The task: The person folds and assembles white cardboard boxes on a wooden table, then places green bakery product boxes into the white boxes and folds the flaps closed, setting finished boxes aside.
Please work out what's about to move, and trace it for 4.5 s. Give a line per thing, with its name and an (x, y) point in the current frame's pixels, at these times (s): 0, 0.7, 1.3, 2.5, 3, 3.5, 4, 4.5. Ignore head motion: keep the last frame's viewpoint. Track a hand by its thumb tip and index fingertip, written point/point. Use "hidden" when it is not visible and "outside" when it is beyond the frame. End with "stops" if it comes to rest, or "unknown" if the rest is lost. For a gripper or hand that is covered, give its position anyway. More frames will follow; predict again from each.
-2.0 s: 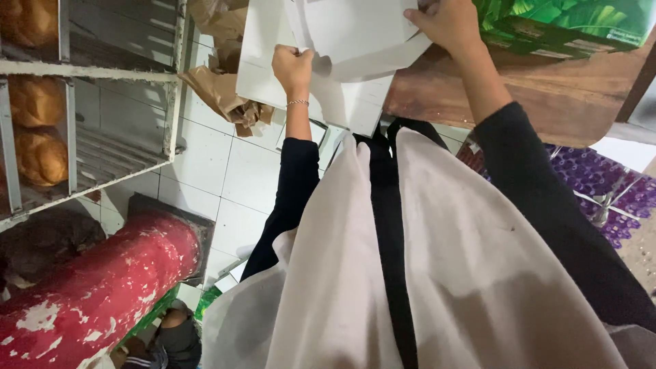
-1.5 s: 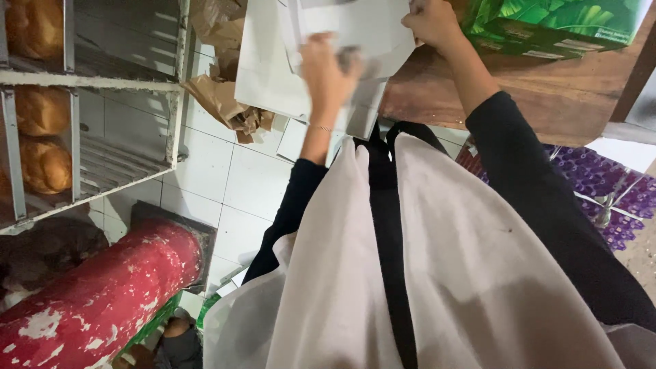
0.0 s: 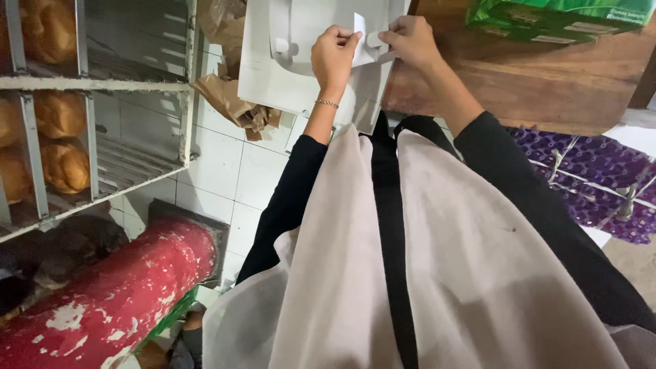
green bakery box with white inside: (330, 31) (324, 28) (324, 28) (342, 29) (342, 31) (345, 33) (341, 27) (342, 20)
left hand: (359, 32)/(351, 37) (354, 48)/(352, 26) (359, 48)/(360, 30) (365, 41)/(368, 33) (298, 68)/(289, 67) (295, 70)/(291, 78) (293, 32)/(254, 11) unknown
right hand: (381, 35)/(388, 35) (371, 30)/(373, 39) (370, 33)/(375, 39) (396, 42)/(408, 37) (396, 45)/(405, 34) (392, 47)/(408, 46) (389, 15)/outside outside

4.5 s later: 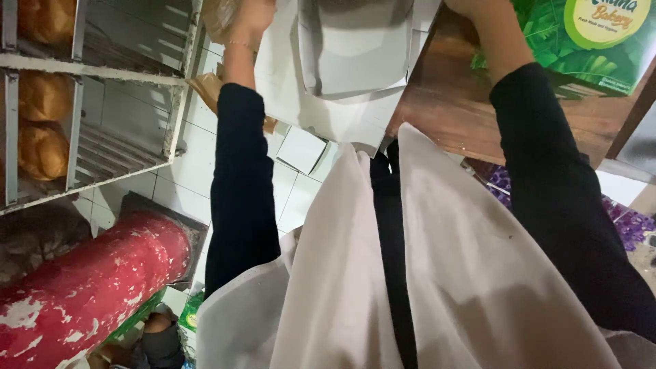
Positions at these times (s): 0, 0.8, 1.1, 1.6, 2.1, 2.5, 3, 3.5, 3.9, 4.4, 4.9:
green bakery box with white inside: (357, 43) (344, 55) (348, 42) (350, 43) (349, 38) (350, 35) (347, 31) (531, 36) (622, 45) (619, 38) (610, 52)
right hand: (426, 17)/(438, 4) (387, 70)/(405, 40) (379, 45)/(410, 11) (382, 43)/(413, 14) (378, 45)/(407, 16) (378, 49)/(407, 23) (383, 44)/(411, 18) (571, 63)/(619, 45) outside outside outside

